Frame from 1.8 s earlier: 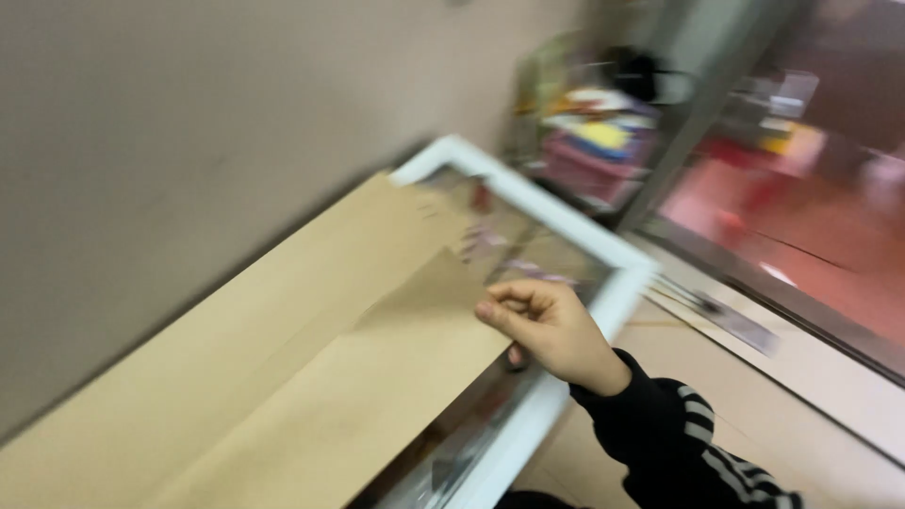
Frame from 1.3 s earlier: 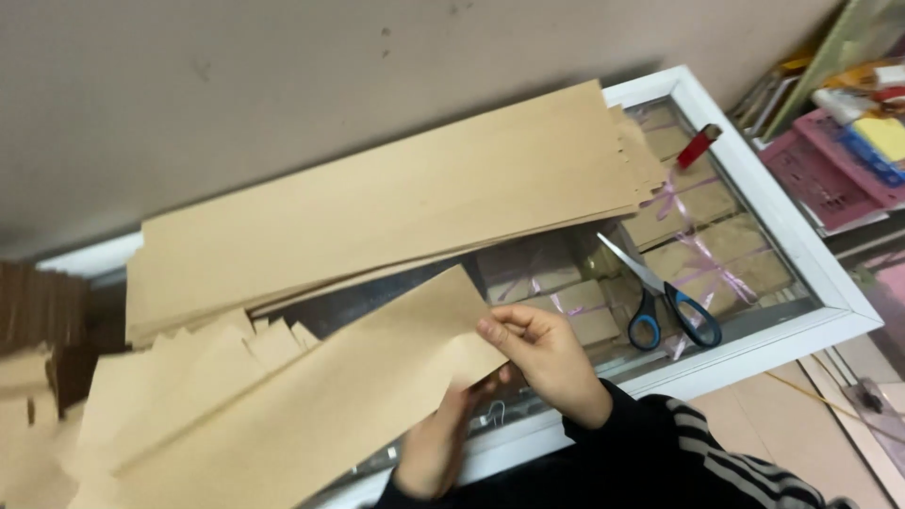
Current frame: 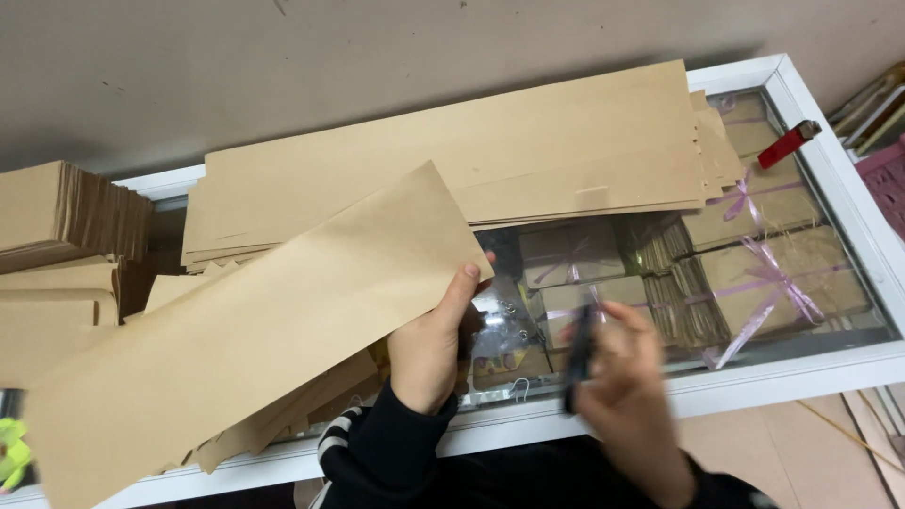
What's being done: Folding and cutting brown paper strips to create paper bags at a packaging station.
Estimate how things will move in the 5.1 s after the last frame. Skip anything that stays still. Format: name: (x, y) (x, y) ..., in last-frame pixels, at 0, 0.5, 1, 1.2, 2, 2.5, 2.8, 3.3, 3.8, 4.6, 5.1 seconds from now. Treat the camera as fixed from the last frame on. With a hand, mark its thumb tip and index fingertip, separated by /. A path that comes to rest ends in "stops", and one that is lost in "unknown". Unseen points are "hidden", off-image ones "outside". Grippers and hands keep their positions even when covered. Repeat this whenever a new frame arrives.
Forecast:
brown paper strip: (262, 332) (268, 318) (285, 302) (283, 303) (274, 304) (276, 304) (287, 296) (316, 299) (316, 302) (320, 297) (325, 294)
black and blue scissors: (581, 346) (502, 333) (507, 325) (509, 325) (504, 326) (506, 327) (514, 326) (519, 323) stops
left hand: (470, 264)/(482, 250) (457, 270)/(484, 262) (467, 268)/(487, 257) (467, 268)/(486, 257) (456, 269)/(478, 263) (456, 268)/(470, 257) (474, 281)/(495, 271) (490, 292)/(514, 292) (488, 292)/(511, 293) (491, 303)/(503, 310) (494, 301)/(507, 303)
right hand: (562, 387)/(598, 308) (494, 411)/(503, 311) (502, 402)/(511, 307) (501, 399)/(512, 308) (500, 394)/(509, 314) (507, 389)/(509, 317) (503, 396)/(513, 315) (506, 390)/(516, 311) stops

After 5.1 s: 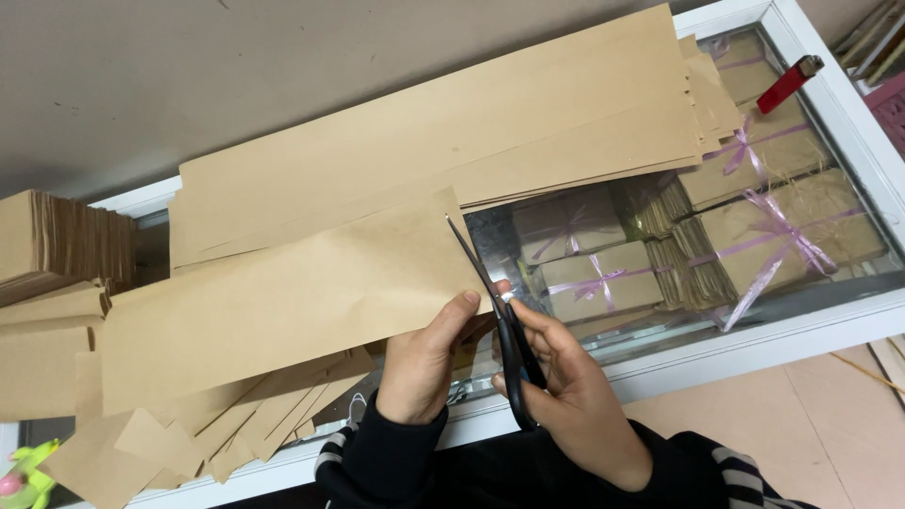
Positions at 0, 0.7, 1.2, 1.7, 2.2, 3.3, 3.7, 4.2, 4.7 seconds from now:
brown paper strip: (300, 307) (304, 312) (307, 315) (303, 316) (268, 329) (364, 390) (394, 331) (371, 315) (374, 309)
black and blue scissors: (503, 314) (503, 312) (501, 311) (502, 309) (540, 304) (547, 307) (538, 296) (516, 353) (514, 351)
left hand: (477, 295)/(493, 294) (478, 293)/(496, 292) (476, 293)/(493, 293) (476, 293)/(491, 297) (466, 288)/(475, 282) (494, 341)/(496, 325) (496, 311)/(506, 322) (453, 292)/(461, 273) (461, 297)/(465, 273)
right hand: (496, 381)/(503, 300) (504, 371)/(505, 300) (509, 366)/(504, 300) (511, 362)/(507, 300) (541, 341)/(527, 304) (523, 348)/(542, 296) (518, 344)/(538, 281) (508, 423)/(515, 333) (508, 421)/(513, 332)

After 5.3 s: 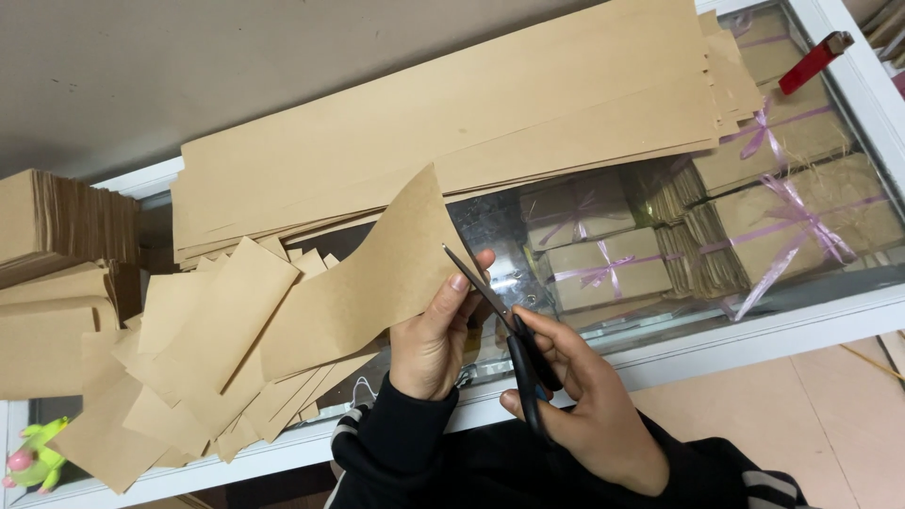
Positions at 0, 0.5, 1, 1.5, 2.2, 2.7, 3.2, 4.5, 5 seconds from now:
brown paper strip: (372, 286) (371, 286) (367, 283) (364, 283) (384, 287) (384, 287) (393, 288) (393, 294) (392, 296)
black and blue scissors: (513, 329) (513, 331) (514, 328) (515, 328) (522, 326) (519, 322) (527, 312) stops
left hand: (462, 276)/(457, 245) (461, 277)/(458, 246) (457, 276)/(459, 246) (456, 274)/(457, 243) (486, 293)/(500, 272) (485, 290)/(498, 270) (500, 296)/(518, 283) (498, 297)/(522, 297) (497, 296)/(512, 286)
right hand: (504, 399)/(512, 312) (504, 401)/(511, 314) (506, 396)/(512, 311) (508, 391)/(515, 309) (509, 388)/(518, 305) (508, 382)/(520, 304) (512, 370)/(524, 293) (514, 367)/(524, 299) (522, 363)/(524, 298)

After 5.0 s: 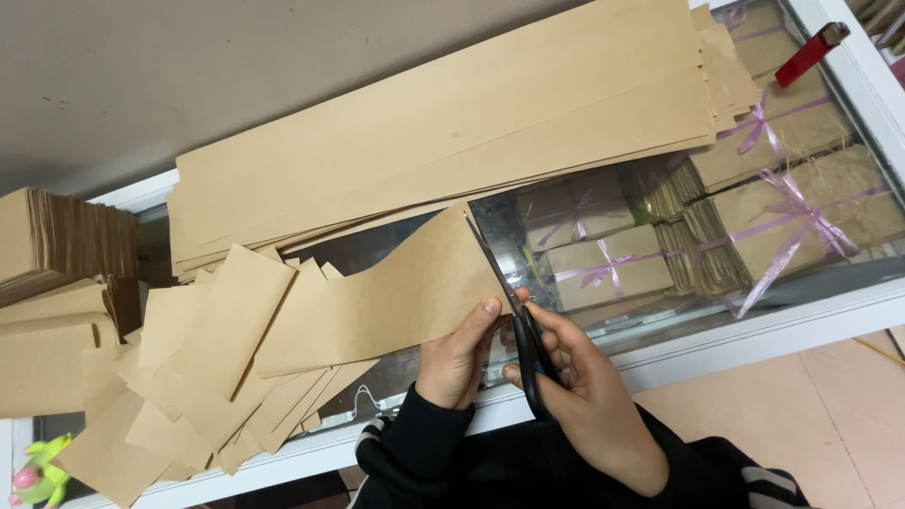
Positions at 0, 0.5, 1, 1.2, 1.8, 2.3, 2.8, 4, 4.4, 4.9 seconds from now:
brown paper strip: (389, 304) (387, 302) (382, 304) (381, 307) (383, 299) (373, 305) (375, 302) (458, 296) (493, 284) (489, 297)
black and blue scissors: (519, 315) (518, 311) (567, 277) (545, 300) (676, 262) (677, 273) (573, 311) (773, 291) (711, 237) (690, 231)
left hand: (494, 301)/(510, 290) (494, 301)/(518, 300) (488, 295)/(487, 272) (487, 297)/(495, 293) (488, 295)/(488, 280) (482, 296)/(481, 291) (479, 297)/(473, 289) (434, 328)/(392, 273) (490, 321)/(436, 266) (468, 326)/(425, 266)
right hand: (521, 368)/(521, 303) (522, 363)/(521, 302) (582, 287)/(563, 291) (551, 303)/(537, 321) (669, 272)/(656, 287) (675, 276)/(664, 286) (585, 323)/(577, 332) (770, 295)/(754, 314) (703, 276)/(726, 239) (697, 275)/(709, 225)

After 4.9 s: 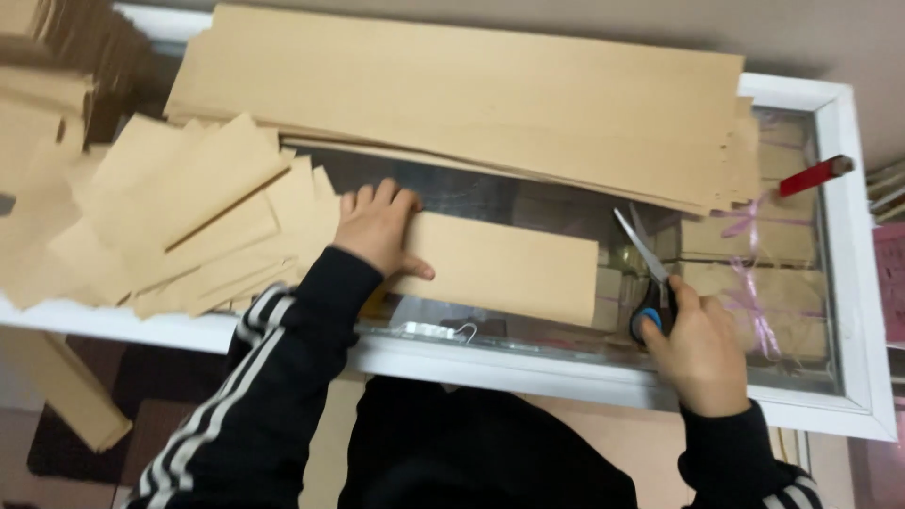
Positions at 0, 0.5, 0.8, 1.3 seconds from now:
brown paper strip: (460, 263) (452, 253) (456, 252) (527, 197)
left hand: (429, 281)/(414, 210) (434, 272)/(420, 203) (433, 270)/(419, 205) (371, 240)/(414, 247)
right hand: (645, 320)/(674, 283) (573, 298)/(609, 283) (562, 295)/(598, 275) (642, 311)/(665, 283)

